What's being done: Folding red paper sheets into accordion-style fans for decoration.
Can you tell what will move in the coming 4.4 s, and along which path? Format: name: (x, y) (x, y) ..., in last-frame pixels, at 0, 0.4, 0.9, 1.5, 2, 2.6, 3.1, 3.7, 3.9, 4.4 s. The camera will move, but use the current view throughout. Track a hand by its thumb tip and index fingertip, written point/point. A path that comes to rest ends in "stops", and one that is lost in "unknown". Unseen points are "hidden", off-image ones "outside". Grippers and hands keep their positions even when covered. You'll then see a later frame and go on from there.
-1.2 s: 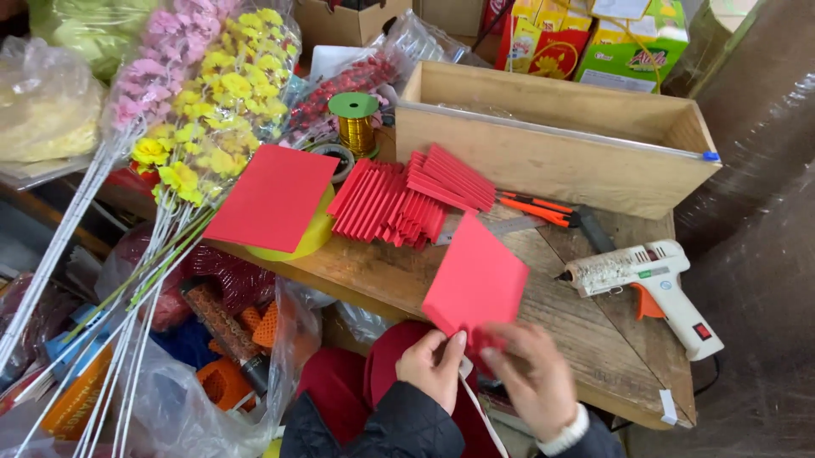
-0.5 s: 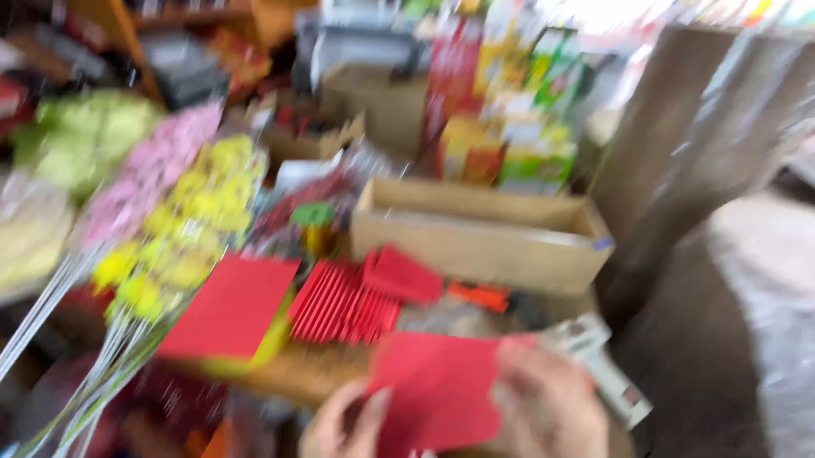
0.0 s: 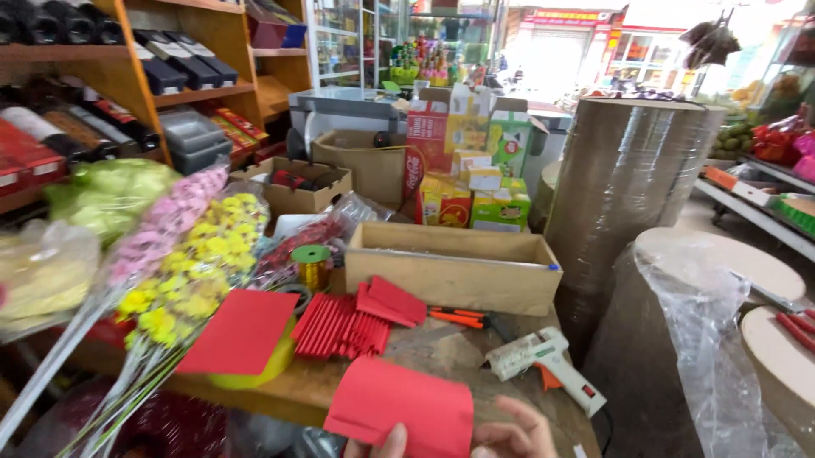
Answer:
red paper sheet with a pleated edge: (402, 405) (412, 449) outside outside outside outside outside outside outside outside
left hand: (394, 421)/(378, 388) outside outside outside outside outside outside outside outside outside
right hand: (481, 455)/(502, 407) outside outside outside outside outside outside outside outside outside

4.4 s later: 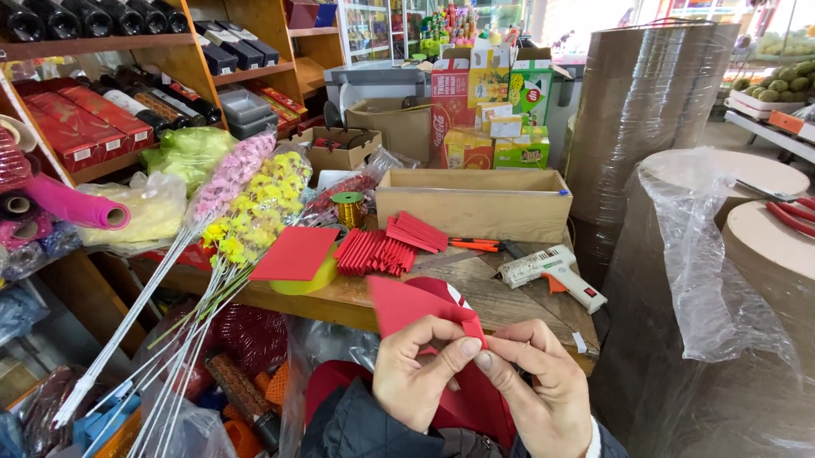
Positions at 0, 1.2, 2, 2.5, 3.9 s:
red paper sheet with a pleated edge: (418, 308) (464, 406) (430, 369) (472, 372) (467, 372)
left hand: (477, 342)/(469, 346) (485, 347)/(472, 352) (429, 282)/(423, 285) (417, 296)/(416, 286) (438, 331)/(429, 272)
right hand: (481, 359)/(477, 343) (489, 359)/(481, 370) (526, 365)/(522, 368) (530, 309)/(531, 283) (510, 321)/(519, 291)

